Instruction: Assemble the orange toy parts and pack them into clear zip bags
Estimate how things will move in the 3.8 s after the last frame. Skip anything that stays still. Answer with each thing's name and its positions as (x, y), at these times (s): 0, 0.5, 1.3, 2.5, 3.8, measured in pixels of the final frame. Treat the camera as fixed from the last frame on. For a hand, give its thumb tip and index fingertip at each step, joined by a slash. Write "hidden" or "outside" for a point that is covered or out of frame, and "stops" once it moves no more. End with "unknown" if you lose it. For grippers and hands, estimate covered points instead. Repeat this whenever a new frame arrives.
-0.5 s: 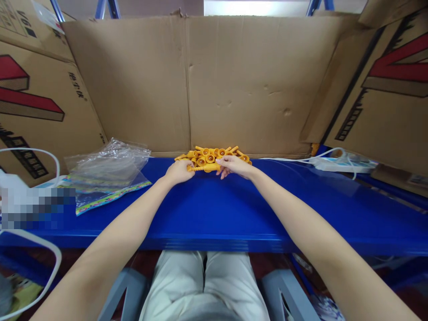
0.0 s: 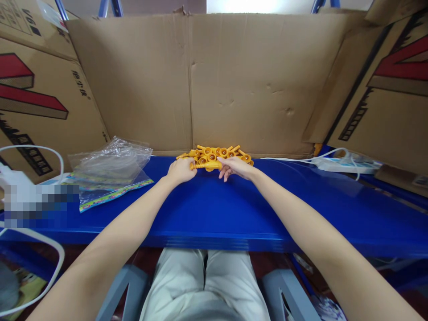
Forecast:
orange toy hammer: (207, 165) (208, 167) (211, 165) (210, 166) (219, 144)
left hand: (194, 170)/(194, 168) (195, 172)/(195, 169) (198, 169)/(198, 165) (202, 169)/(197, 165) (205, 166)/(201, 146)
right hand: (215, 158)/(220, 168) (213, 171)/(213, 162) (212, 171)/(212, 169) (212, 172)/(214, 171) (222, 152)/(221, 149)

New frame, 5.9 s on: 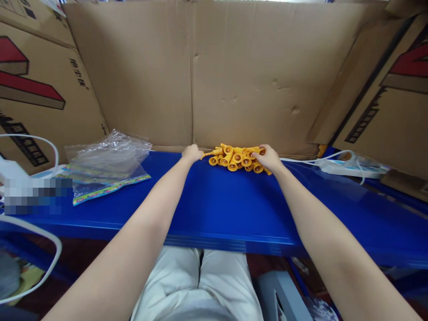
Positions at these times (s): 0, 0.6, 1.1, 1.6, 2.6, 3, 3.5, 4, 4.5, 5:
orange toy hammer: (251, 151) (251, 151) (251, 151) (251, 151) (256, 151) (253, 132) (206, 170) stops
clear zip bag: hidden hidden (115, 150) (174, 143) (182, 164) (180, 163) (173, 165) (168, 164) stops
right hand: (253, 153)/(259, 147) (253, 154)/(257, 149) (253, 154)/(257, 149) (253, 154)/(257, 149) (260, 154)/(262, 151) (257, 138)/(260, 135) (214, 173)/(212, 168) (216, 178)/(215, 173) stops

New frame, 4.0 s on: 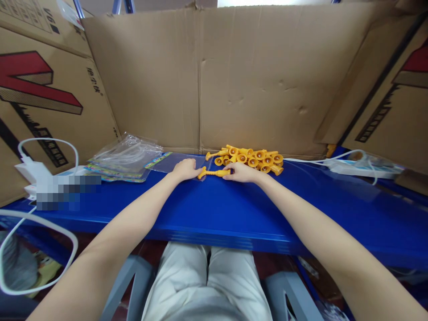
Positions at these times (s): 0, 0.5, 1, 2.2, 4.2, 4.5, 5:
orange toy hammer: (214, 173) (214, 173) (214, 173) (211, 162) (195, 169) (194, 172) (191, 174)
clear zip bag: (177, 164) (177, 164) (177, 164) (182, 165) (208, 170) (208, 170) (204, 169)
left hand: (202, 169)/(195, 170) (199, 169)/(196, 172) (198, 174)/(193, 171) (203, 164)/(201, 166) (184, 161)/(186, 159) (181, 161)/(184, 158) (187, 166)/(184, 158)
right hand: (223, 178)/(222, 173) (222, 178)/(220, 174) (222, 179)/(221, 174) (208, 167)/(206, 165) (206, 179)/(203, 171) stops

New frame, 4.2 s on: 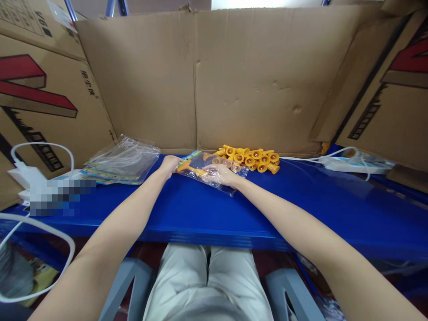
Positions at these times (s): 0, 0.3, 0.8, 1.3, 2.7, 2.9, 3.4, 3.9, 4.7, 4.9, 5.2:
orange toy hammer: (193, 169) (191, 173) (189, 175) (187, 175) (176, 172) (176, 172) (175, 172) (174, 172) (170, 174) stops
clear zip bag: (206, 170) (206, 170) (202, 170) (196, 171) (188, 165) (188, 166) (187, 166) (184, 166) (179, 168) stops
orange toy hammer: hidden hidden hidden hidden hidden (237, 152) (238, 147) (221, 153) (209, 161) (205, 166) (205, 166)
left hand: (182, 162)/(184, 160) (178, 163)/(181, 159) (185, 167)/(182, 160) (176, 171)/(184, 158) (171, 173)/(178, 162) (171, 173)/(178, 162) (168, 170)/(178, 166) stops
right hand: (204, 179)/(200, 172) (203, 180)/(199, 172) (204, 179)/(199, 171) (209, 172)/(203, 169) (229, 165)/(228, 157) (235, 160)/(235, 155) (246, 152)/(243, 153) (244, 147)/(238, 146) (216, 162)/(213, 158) (211, 168)/(207, 163) (212, 168)/(208, 164)

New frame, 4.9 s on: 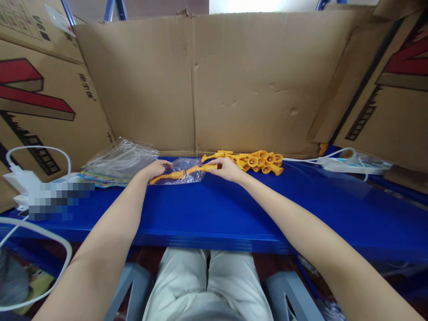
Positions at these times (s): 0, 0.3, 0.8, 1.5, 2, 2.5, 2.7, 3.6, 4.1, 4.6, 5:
orange toy hammer: (169, 177) (170, 176) (167, 177) (167, 179) (163, 179) (161, 181) (161, 180) (161, 179) (160, 177) (170, 179) (170, 179)
orange toy hammer: (203, 168) (204, 168) (190, 179) (197, 167) (182, 171) (180, 176) (180, 168) (172, 169) (172, 167) (179, 169) (179, 169)
left hand: (164, 171)/(175, 168) (166, 171)/(175, 167) (159, 173)/(169, 168) (161, 176)/(174, 173) (158, 174)/(168, 167) (161, 172)/(169, 166) (161, 171)/(169, 165) (164, 168)/(169, 165) (168, 164)/(170, 165) (171, 165)/(171, 162) (175, 166)/(173, 163)
right hand: (209, 170)/(206, 165) (211, 170)/(207, 166) (199, 182)/(195, 174) (205, 170)/(201, 169) (192, 175)/(196, 167) (187, 180)/(186, 179) (187, 174)/(181, 171) (183, 174)/(178, 169) (183, 172)/(183, 170) (212, 165)/(209, 168) (227, 173)/(225, 173)

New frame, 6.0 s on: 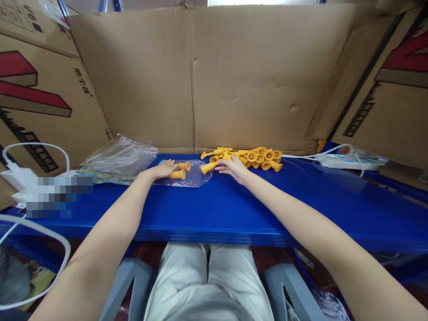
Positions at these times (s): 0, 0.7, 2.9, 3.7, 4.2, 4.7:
clear zip bag: (183, 173) (183, 173) (191, 174) (190, 174) (188, 174) (191, 171)
orange toy hammer: (215, 165) (218, 167) (204, 167) (199, 168) (197, 171) (195, 168)
left hand: (178, 163)/(175, 160) (179, 163)/(179, 160) (180, 155)/(179, 155) (184, 159)/(186, 156) unknown
right hand: (218, 161)/(217, 156) (226, 167)/(226, 167) (211, 171)/(210, 164) (203, 176)/(197, 174) (201, 181)/(197, 182) (220, 162)/(213, 163)

